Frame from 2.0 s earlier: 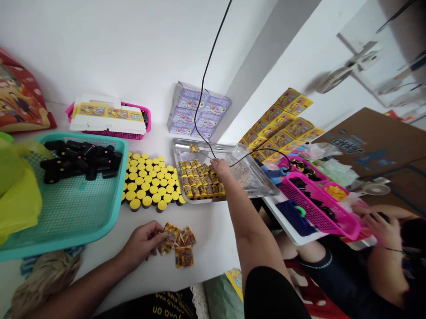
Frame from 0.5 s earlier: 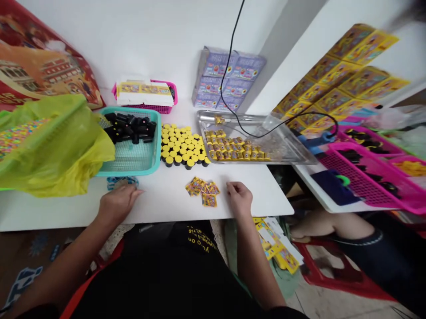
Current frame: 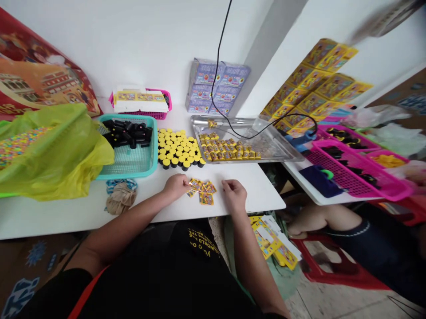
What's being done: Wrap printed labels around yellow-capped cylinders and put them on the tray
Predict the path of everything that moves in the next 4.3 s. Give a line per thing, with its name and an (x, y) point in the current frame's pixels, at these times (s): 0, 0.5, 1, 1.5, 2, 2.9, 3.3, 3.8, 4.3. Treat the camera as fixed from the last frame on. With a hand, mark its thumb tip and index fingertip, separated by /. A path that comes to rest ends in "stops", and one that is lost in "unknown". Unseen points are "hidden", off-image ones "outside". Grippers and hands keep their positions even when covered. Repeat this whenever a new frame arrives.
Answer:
black cylinder with yellow cap: (186, 166) (186, 166) (186, 166) (195, 165) (195, 175) (192, 188) (197, 187) (199, 183) (199, 180)
yellow printed label sleeve: (194, 183) (194, 182) (185, 172) (187, 179) (188, 181) (189, 179) (189, 180) stops
left hand: (191, 187)/(187, 187) (192, 182)/(191, 180) (188, 175)/(184, 180) (190, 180)/(180, 182) (191, 182)/(185, 184) (192, 179)/(186, 186) (192, 182)/(183, 186) (194, 191)/(188, 190) (195, 187)/(191, 187)
right hand: (223, 180)/(223, 184) (196, 179)/(199, 182) (190, 166)/(192, 166) (196, 163)/(202, 164) (197, 170)/(202, 169) (191, 183)/(193, 182) (197, 181)/(199, 180) (198, 176)/(200, 175) (201, 173)/(204, 174)

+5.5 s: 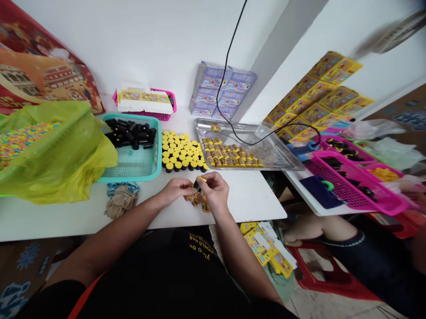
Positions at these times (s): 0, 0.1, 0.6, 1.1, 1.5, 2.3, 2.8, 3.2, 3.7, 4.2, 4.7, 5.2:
black cylinder with yellow cap: (199, 183) (199, 183) (198, 184) (198, 185) (196, 188) (194, 189) (192, 188) (190, 187) (190, 188) (190, 187) (193, 188) (188, 188)
left hand: (198, 190)/(193, 193) (198, 190)/(194, 192) (196, 188)/(197, 191) (196, 186)/(198, 191) (195, 183)/(194, 189) (193, 180)/(191, 185) (192, 179)/(191, 182) (191, 178)/(193, 181) (191, 178)/(192, 183) (190, 176)/(192, 182) (191, 178)/(193, 181) (191, 179)/(190, 184)
right hand: (198, 177)/(203, 179) (198, 178)/(203, 179) (196, 178)/(202, 180) (197, 180)/(202, 182) (198, 187)/(201, 186) (191, 191)/(193, 183) (191, 190)/(193, 180) (192, 189)/(192, 179) (194, 189)/(188, 183) (191, 188)/(190, 178) (193, 188)/(193, 181) (191, 189)/(189, 183)

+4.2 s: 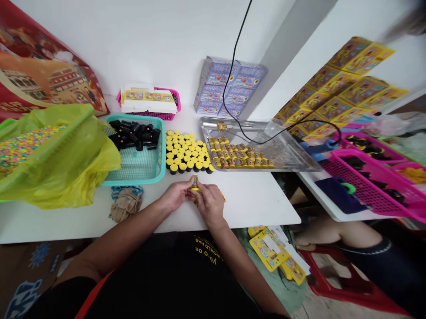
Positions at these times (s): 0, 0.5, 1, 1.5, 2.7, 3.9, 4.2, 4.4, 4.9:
black cylinder with yellow cap: (195, 191) (198, 192) (193, 191) (195, 190) (196, 192) (227, 163) (231, 144) (233, 135) (233, 141)
yellow printed label sleeve: (194, 194) (197, 195) (192, 193) (194, 194) (195, 195) (227, 166) (231, 146) (233, 136) (233, 141)
left hand: (194, 178)/(198, 185) (196, 181)/(198, 184) (196, 182)/(195, 187) (195, 181)/(195, 184) (198, 185)/(199, 190) (194, 180)/(198, 188) (198, 181)/(199, 189) (198, 182)/(199, 190) (201, 190)/(195, 190)
right hand: (196, 191)/(195, 181) (198, 192)/(198, 184) (196, 192)/(194, 186) (198, 191)/(196, 184) (200, 192)/(197, 187) (220, 162)/(224, 160) unknown

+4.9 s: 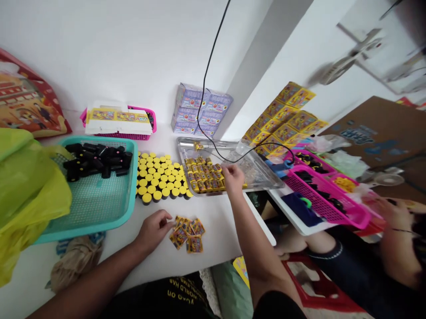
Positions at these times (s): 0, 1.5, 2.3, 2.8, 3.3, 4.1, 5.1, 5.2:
black cylinder with yellow cap: (188, 194) (188, 194) (188, 194) (188, 194) (188, 194) (184, 199) (181, 218) (180, 218)
yellow printed label sleeve: hidden (179, 227) (179, 227) (180, 223) (176, 212) (171, 213) (174, 221) (175, 221)
left hand: (177, 223)/(171, 222) (161, 238)/(153, 237) (175, 211)/(171, 217) (181, 225)/(176, 221) (176, 216)/(170, 225) (174, 217)/(164, 219) (178, 226)/(176, 221) (179, 227)/(176, 222)
right hand: (222, 167)/(222, 171) (207, 224)/(206, 228) (201, 220)/(203, 220) (186, 225)/(185, 225) (189, 206)/(191, 205) (179, 199)/(186, 200) (177, 220)/(182, 211) (178, 220)/(183, 212)

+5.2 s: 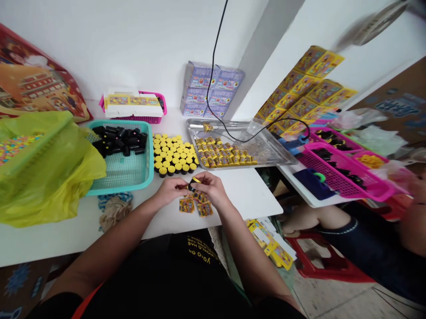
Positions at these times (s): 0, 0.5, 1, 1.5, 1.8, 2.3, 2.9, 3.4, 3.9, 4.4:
black cylinder with yellow cap: (194, 184) (193, 184) (191, 187) (193, 190) (190, 186) (191, 186) (190, 190) (188, 192) stops
yellow printed label sleeve: (188, 189) (190, 188) (186, 194) (185, 198) (184, 193) (188, 190) (189, 194) (187, 196) stops
left hand: (193, 193)/(190, 189) (191, 186)/(190, 187) (191, 187)/(186, 189) (192, 188)/(188, 192) (188, 183)/(187, 185) (189, 181)/(190, 183) (188, 181)/(190, 179) (186, 179)/(190, 183) (187, 179)/(189, 185) (187, 180)/(185, 186)
right hand: (191, 185)/(196, 180) (189, 184)/(195, 181) (190, 189)/(192, 185) (195, 193)/(195, 186) (186, 190)/(185, 181) (182, 187)/(187, 180) (189, 192)/(191, 182) (188, 192)/(189, 181) (188, 193)/(187, 186) (187, 193)/(184, 186)

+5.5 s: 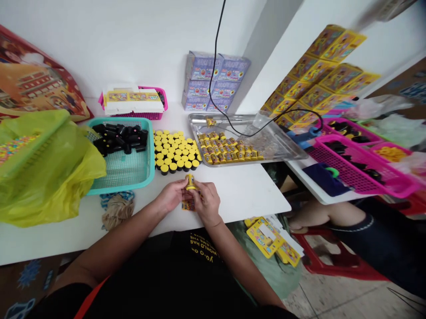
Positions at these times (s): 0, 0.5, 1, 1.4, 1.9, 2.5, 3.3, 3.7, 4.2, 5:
black cylinder with yellow cap: (190, 189) (187, 189) (189, 189) (189, 191) (190, 188) (256, 154) (262, 154) stops
yellow printed label sleeve: (190, 193) (187, 194) (188, 194) (189, 195) (189, 193) (256, 156) (262, 155) stops
left hand: (190, 178)/(193, 182) (189, 178)/(189, 181) (191, 181)/(192, 186) (191, 181)/(192, 183) (191, 177)/(192, 185) (188, 175)/(185, 183) (193, 189)/(187, 191) (192, 203)/(186, 199) (192, 192)/(187, 194) (197, 188)/(189, 192)
right hand: (193, 190)/(192, 182) (189, 189)/(188, 180) (195, 190)/(189, 185) (195, 189)/(191, 188) (186, 192)/(190, 182) (250, 153)/(256, 151) (252, 159)/(250, 159) (223, 189)/(223, 192) (199, 196)/(201, 193) (200, 186)/(203, 188)

